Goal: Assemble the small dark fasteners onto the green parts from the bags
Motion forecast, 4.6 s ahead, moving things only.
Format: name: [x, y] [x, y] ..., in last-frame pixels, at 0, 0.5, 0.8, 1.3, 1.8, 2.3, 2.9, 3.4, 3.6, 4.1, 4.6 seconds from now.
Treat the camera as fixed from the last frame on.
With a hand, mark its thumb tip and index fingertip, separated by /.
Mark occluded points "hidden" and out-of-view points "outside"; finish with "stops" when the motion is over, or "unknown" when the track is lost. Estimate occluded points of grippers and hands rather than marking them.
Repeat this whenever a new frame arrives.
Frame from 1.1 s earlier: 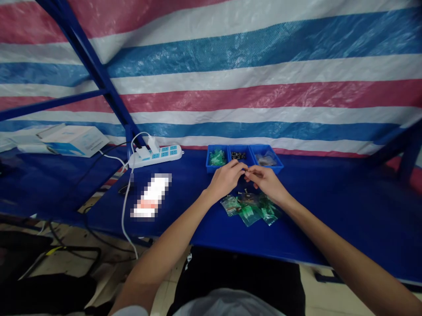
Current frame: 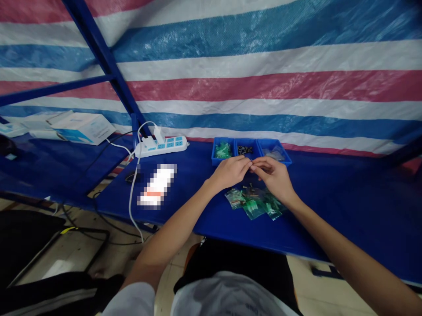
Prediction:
small dark fastener: [252, 164] [251, 164] [254, 162] [251, 166] [251, 167] [251, 166] [250, 152] hidden hidden hidden hidden
left hand: [250, 164]/[248, 169] [249, 167]/[249, 167] [249, 165]/[252, 161] [249, 167]/[251, 166] [251, 169]/[253, 168] [252, 170]/[249, 171] [245, 162]/[244, 163] [243, 169]/[244, 169] [245, 168]/[244, 170] [247, 166]/[247, 165] [245, 164]/[245, 163]
right hand: [251, 167]/[252, 164] [253, 166]/[252, 164] [255, 163]/[254, 163] [250, 168]/[252, 167] [253, 166]/[252, 168] [254, 168]/[249, 167] [254, 153]/[252, 150] [251, 181]/[251, 181] [249, 185]/[249, 183] [250, 183]/[248, 184] [252, 183]/[252, 185]

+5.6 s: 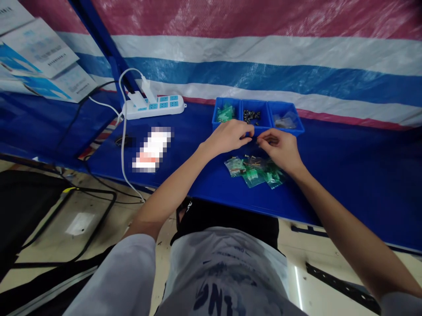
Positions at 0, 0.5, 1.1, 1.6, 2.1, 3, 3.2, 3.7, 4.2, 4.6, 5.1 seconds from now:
small clear bag of metal fasteners: [235, 166] [235, 166] [235, 166] [235, 166] [235, 166] [235, 166] [235, 166] [235, 166] [235, 164] [234, 163] [252, 127]
small dark fastener: [256, 141] [257, 139] [259, 136] [264, 132] [263, 132] [265, 133] [267, 130] [265, 123] hidden hidden hidden
left hand: [250, 138]/[252, 137] [255, 139]/[254, 139] [258, 136]/[262, 133] [262, 133]/[262, 134] [261, 136]/[259, 137] [264, 131]/[260, 138] [259, 131]/[254, 137] [253, 134]/[252, 138] [239, 166]/[236, 154] [230, 158]/[232, 153] [250, 124]/[255, 120]
right hand: [259, 141]/[257, 141] [257, 141]/[255, 138] [260, 137]/[256, 140] [263, 135]/[263, 133] [266, 133]/[262, 133] [263, 137]/[265, 132] [268, 128]/[270, 131] [268, 125]/[263, 128] [250, 157]/[251, 156] [252, 141]/[250, 143] [256, 132]/[256, 132]

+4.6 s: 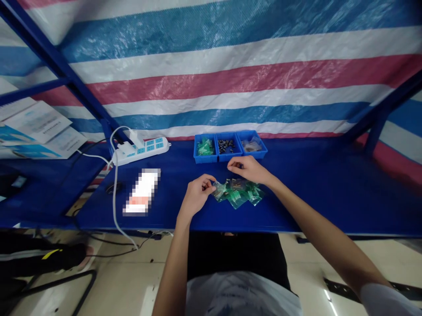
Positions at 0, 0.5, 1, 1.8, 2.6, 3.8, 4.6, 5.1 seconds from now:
small clear bag of metal fasteners: [220, 190] [227, 157] [232, 161] [230, 161] [228, 162] [229, 161] [232, 160] [232, 158]
left hand: [215, 187]/[216, 182] [225, 156]/[228, 153] [227, 165]/[230, 160] [226, 165]/[232, 155] [227, 160]/[228, 162] [231, 163]/[230, 165] [230, 163]/[231, 161] [230, 163]/[231, 160]
right hand: [229, 169]/[228, 171] [229, 162]/[230, 161] [232, 158]/[234, 153] [232, 158]/[234, 163] [234, 166]/[229, 163] [233, 161]/[228, 160] [233, 156]/[233, 160] [234, 153]/[233, 154]

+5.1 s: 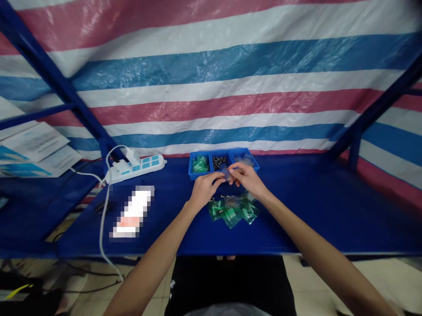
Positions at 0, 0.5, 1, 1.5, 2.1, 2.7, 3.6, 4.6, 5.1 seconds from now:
small clear bag of metal fasteners: [228, 174] [232, 164] [241, 162] hidden hidden hidden hidden hidden hidden
small dark fastener: hidden hidden hidden [225, 196] [228, 182] [226, 182] [225, 179] stops
left hand: [225, 179]/[226, 176] [226, 181]/[225, 170] [221, 181]/[224, 176] [221, 183]/[225, 181] [225, 186]/[226, 185] [225, 183]/[225, 184] [224, 182]/[226, 179] [224, 180]/[228, 177] [226, 178]/[223, 182]
right hand: [229, 170]/[228, 171] [238, 163]/[235, 163] [236, 172]/[236, 173] [227, 198]/[229, 199] [230, 182]/[229, 184] [230, 184]/[226, 184] [226, 181]/[226, 185] [228, 178]/[230, 186] [227, 179]/[225, 182]

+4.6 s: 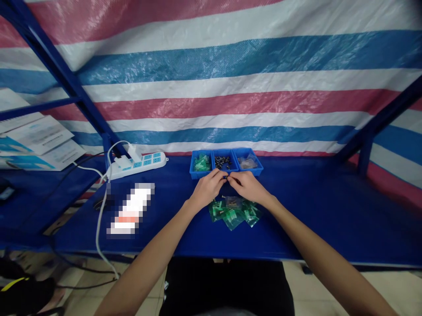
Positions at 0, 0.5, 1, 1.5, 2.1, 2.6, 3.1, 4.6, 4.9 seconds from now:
small bag of green parts: [249, 205] [249, 205] [249, 205] [249, 205] [249, 205] [246, 197] [246, 196] [224, 177] [225, 177]
left hand: [225, 180]/[229, 177] [227, 178]/[224, 182] [222, 175]/[224, 177] [223, 178]/[224, 175] [217, 173]/[220, 167] [224, 182]/[229, 180] [224, 181]/[228, 180] [223, 180]/[224, 177] [224, 182]/[222, 172]
right hand: [229, 178]/[231, 186] [228, 179]/[226, 182] [225, 179]/[225, 181] [230, 172]/[232, 173] [233, 174]/[230, 173] [249, 204]/[244, 192] [248, 198]/[243, 193] [229, 177]/[227, 178] [227, 178]/[228, 179]

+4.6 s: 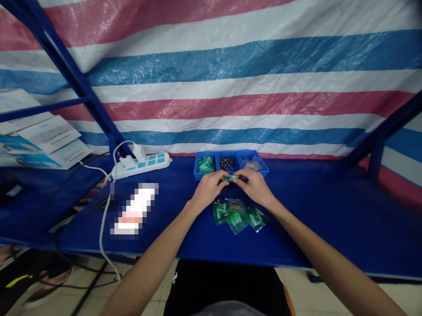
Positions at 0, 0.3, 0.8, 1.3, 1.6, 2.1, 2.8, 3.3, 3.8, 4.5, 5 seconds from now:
small bag of green parts: [230, 178] [231, 179] [232, 176] [231, 175] [234, 175] [231, 172] [239, 165] [243, 165] [239, 164] [228, 164] [231, 161]
left hand: [228, 182]/[229, 178] [229, 184]/[228, 174] [228, 179]/[232, 176] [227, 181]/[230, 168] [233, 187]/[233, 170] [225, 176]/[229, 167] [230, 178]/[234, 166] [235, 185]/[237, 177] [232, 184]/[234, 179] [226, 178]/[227, 176] [228, 177]/[233, 164]
right hand: [234, 179]/[232, 180] [232, 180]/[233, 181] [231, 183]/[232, 175] [234, 176]/[237, 182] [233, 177]/[237, 184] [234, 174]/[234, 176] [237, 172]/[238, 179] [239, 174]/[248, 185] [234, 172]/[242, 183] [230, 171]/[230, 178] [233, 171]/[232, 166]

